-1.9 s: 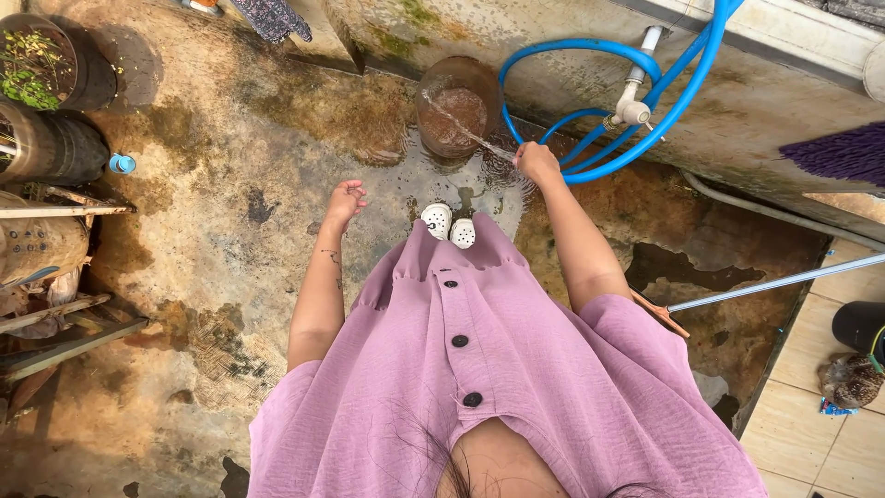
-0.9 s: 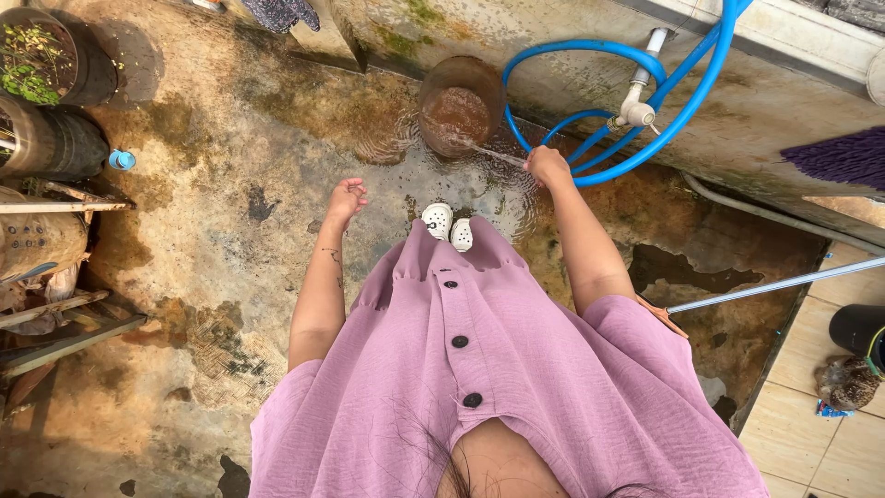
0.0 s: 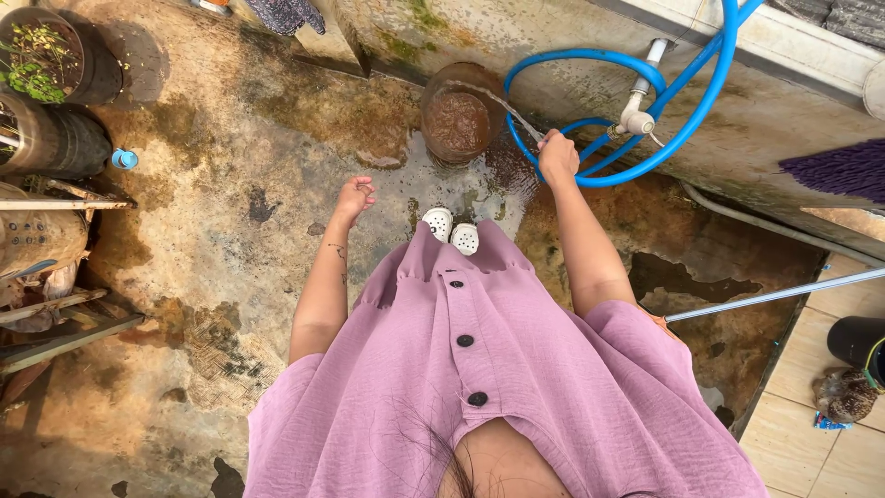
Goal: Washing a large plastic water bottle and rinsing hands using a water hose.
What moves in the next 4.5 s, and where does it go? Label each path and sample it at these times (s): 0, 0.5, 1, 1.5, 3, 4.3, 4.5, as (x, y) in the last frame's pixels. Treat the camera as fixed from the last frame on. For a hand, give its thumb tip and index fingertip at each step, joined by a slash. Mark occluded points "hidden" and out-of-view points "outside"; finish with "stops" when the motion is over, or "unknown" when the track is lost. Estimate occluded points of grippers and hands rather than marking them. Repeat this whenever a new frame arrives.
large clear plastic water bottle: (462, 113) (462, 113) (462, 113) (462, 113) (462, 113) (441, 113) (446, 104)
blue water hose: (646, 166) (648, 163) (647, 161) (641, 152) (666, 198) (683, 206) (682, 199)
left hand: (375, 180)/(375, 173) (374, 179)/(374, 172) (375, 176)/(377, 169) (413, 157)/(415, 148) (456, 170)/(438, 165) (389, 141)/(387, 138) (398, 139)/(394, 134)
right hand: (542, 142)/(546, 141) (539, 136)/(545, 134) (542, 136)/(548, 136) (521, 165)/(525, 165) (539, 176)/(543, 178) (570, 181)/(577, 182) (568, 173)/(574, 174)

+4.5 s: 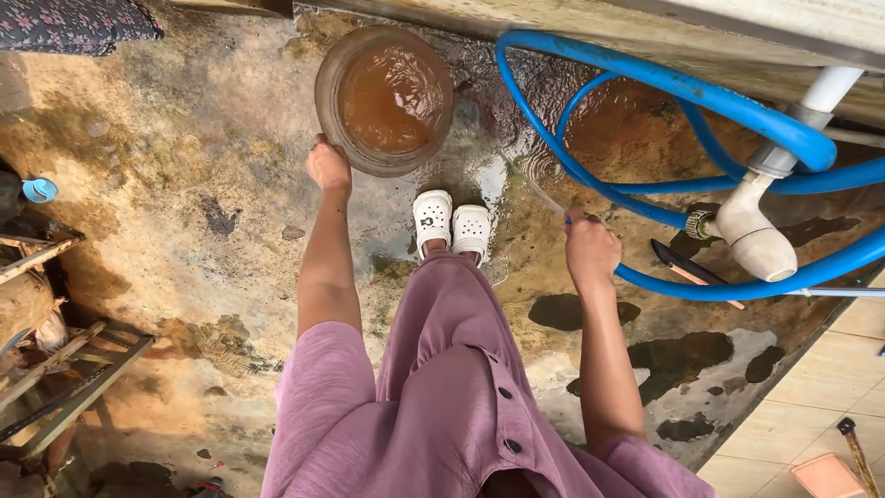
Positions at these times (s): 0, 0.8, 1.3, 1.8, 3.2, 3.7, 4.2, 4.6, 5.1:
large clear plastic water bottle: (383, 101) (467, 123) (484, 128) (488, 128) (497, 97) stops
blue water hose: (712, 293) (718, 286) (725, 278) (721, 273) (708, 220) (708, 220) (737, 220) (746, 217) (764, 212)
left hand: (332, 145)/(325, 136) (526, 137)/(526, 129) (515, 142)/(524, 145) (511, 151)/(524, 150) (397, 236)/(389, 254) (489, 285)/(475, 243) (489, 328)/(499, 324) (535, 197)/(538, 191) (563, 142)/(563, 138)
right hand: (563, 223)/(573, 220) (551, 209)/(560, 205) (553, 211)/(559, 204) (550, 216)/(559, 206) (538, 282)/(538, 302) (499, 316)/(494, 312) (574, 214)/(576, 199) (584, 193)/(581, 193) (616, 181)/(612, 184)

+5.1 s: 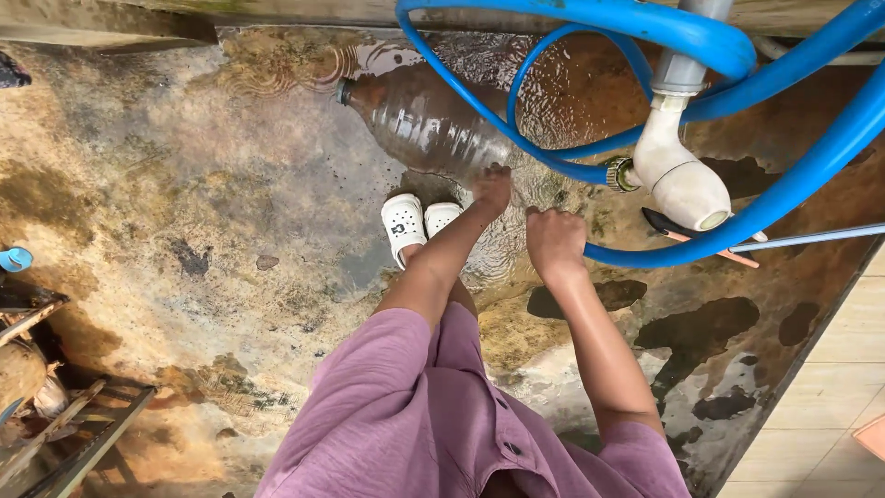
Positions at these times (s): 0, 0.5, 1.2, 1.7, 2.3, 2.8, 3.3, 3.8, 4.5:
large clear plastic water bottle: (433, 125) (416, 122) (408, 128) (411, 133) (377, 120) (382, 124) (392, 124) stops
blue water hose: (684, 253) (674, 251) (637, 262) (606, 280) (598, 277) (602, 273) (605, 276) (610, 281) (614, 282)
left hand: (505, 177)/(506, 171) (496, 156)/(500, 138) (378, 161)/(375, 121) (354, 184)/(341, 155) (371, 185)/(356, 177) (376, 187)/(361, 177) (374, 192)/(353, 182) stops
right hand: (544, 226)/(542, 228) (531, 214)/(523, 205) (489, 244)/(473, 230) (443, 255)/(444, 243) (443, 245)/(447, 234) (451, 240)/(457, 232) (459, 234)/(463, 226) (467, 234)/(468, 230) (468, 229)/(477, 221)

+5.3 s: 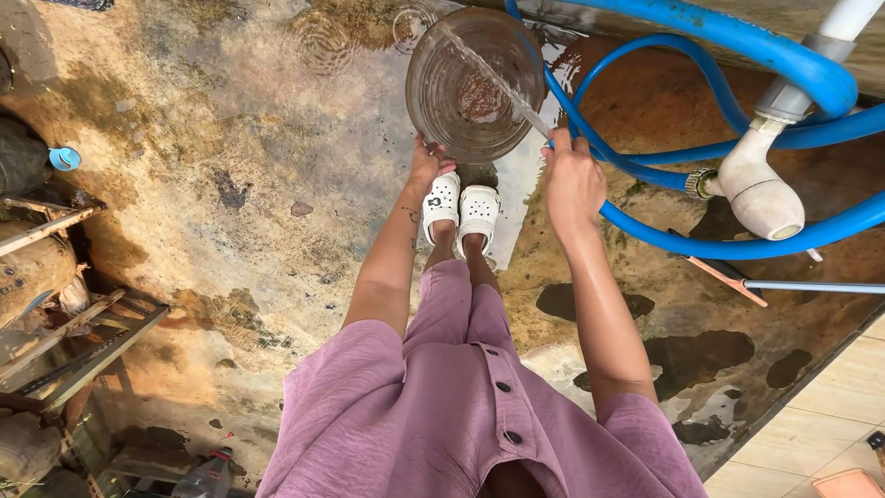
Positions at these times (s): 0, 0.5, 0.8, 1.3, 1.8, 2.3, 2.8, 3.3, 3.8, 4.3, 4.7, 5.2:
large clear plastic water bottle: (474, 84) (483, 81) (495, 87) (504, 82) (489, 91) (455, 88) (469, 86) (470, 84) (439, 80) (470, 60) (468, 58) (458, 51)
blue water hose: (708, 249) (714, 249) (725, 258) (726, 253) (733, 255) (738, 257) (741, 250) (736, 245) (736, 247) (734, 250) (727, 246) (724, 242)
left hand: (444, 145)/(421, 124) (457, 142)/(432, 127) (472, 149)/(446, 136) (488, 147)/(464, 140) (457, 156)/(452, 136) (434, 154)/(399, 132) (451, 147)/(423, 118) (454, 143)/(424, 119) (424, 148)/(402, 136) (464, 131)/(441, 122) (467, 125)/(468, 117) (458, 126)/(405, 116)
right hand: (545, 150)/(556, 140) (549, 178)/(557, 169) (565, 194)/(577, 188) (559, 192)/(568, 186) (576, 180)/(589, 175) (582, 177)/(594, 172) (575, 197)/(586, 191) (573, 193)/(582, 190) (566, 182)/(577, 176) (553, 191)/(563, 187) (557, 180)/(566, 179) (565, 172)/(573, 168)

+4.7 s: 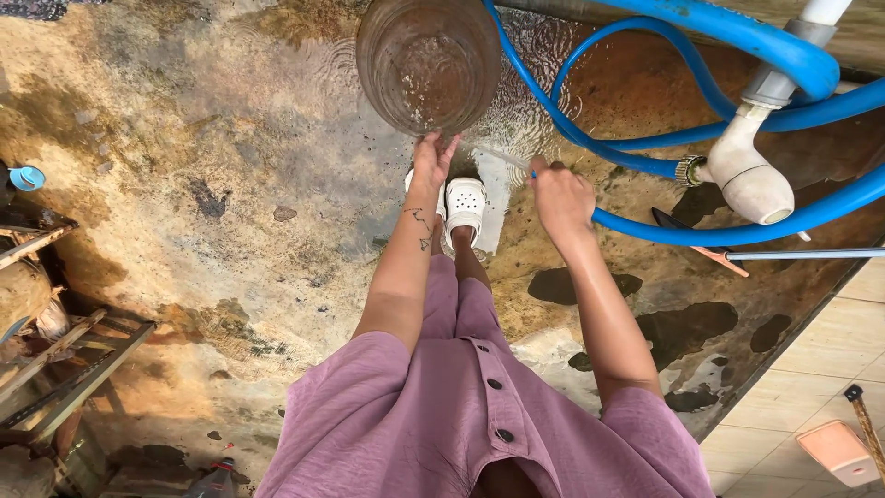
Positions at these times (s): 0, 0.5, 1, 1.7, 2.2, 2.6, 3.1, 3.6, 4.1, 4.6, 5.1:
left hand: (438, 127)/(439, 119) (428, 129)/(372, 123) (452, 126)/(450, 99) (442, 122)/(440, 114) (423, 63)/(425, 54) (457, 111)/(432, 83) (465, 130)/(440, 90) (478, 131)/(460, 90) (461, 131)/(456, 99) (480, 140)/(487, 123) (487, 138)/(492, 142)
right hand: (528, 180)/(537, 178) (536, 171)/(543, 166) (529, 175)/(528, 163) (508, 159)/(515, 150) (503, 146)/(511, 134) (510, 139)/(519, 124) (517, 135)/(526, 122) (521, 161)/(530, 151) (525, 168)/(536, 165) (519, 175)/(529, 169) (535, 169)/(539, 161)

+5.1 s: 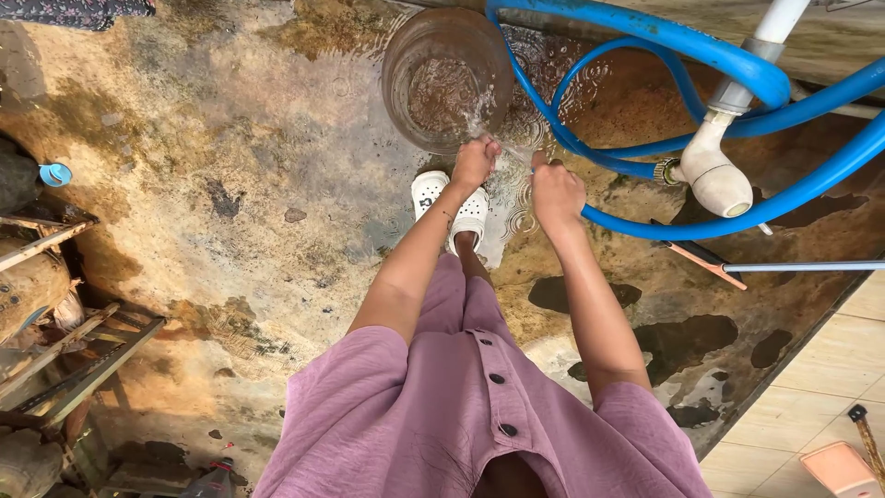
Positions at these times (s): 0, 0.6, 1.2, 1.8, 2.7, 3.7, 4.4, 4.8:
large clear plastic water bottle: (447, 80) (447, 80) (448, 73) (451, 76) (469, 84) (480, 90) stops
blue water hose: (686, 232) (690, 230) (693, 227) (697, 225) (719, 241) stops
left hand: (492, 149)/(497, 153) (412, 128)/(400, 120) (422, 135)/(403, 126) (431, 140)/(407, 125) (453, 139)/(431, 133) (485, 160)/(461, 149) stops
right hand: (537, 178)/(541, 171) (529, 179)/(537, 168) (531, 169)/(537, 159) (537, 162)/(544, 150) (579, 177)/(592, 169) (592, 173)/(601, 166) (593, 181)/(594, 182) (596, 180)/(596, 182)

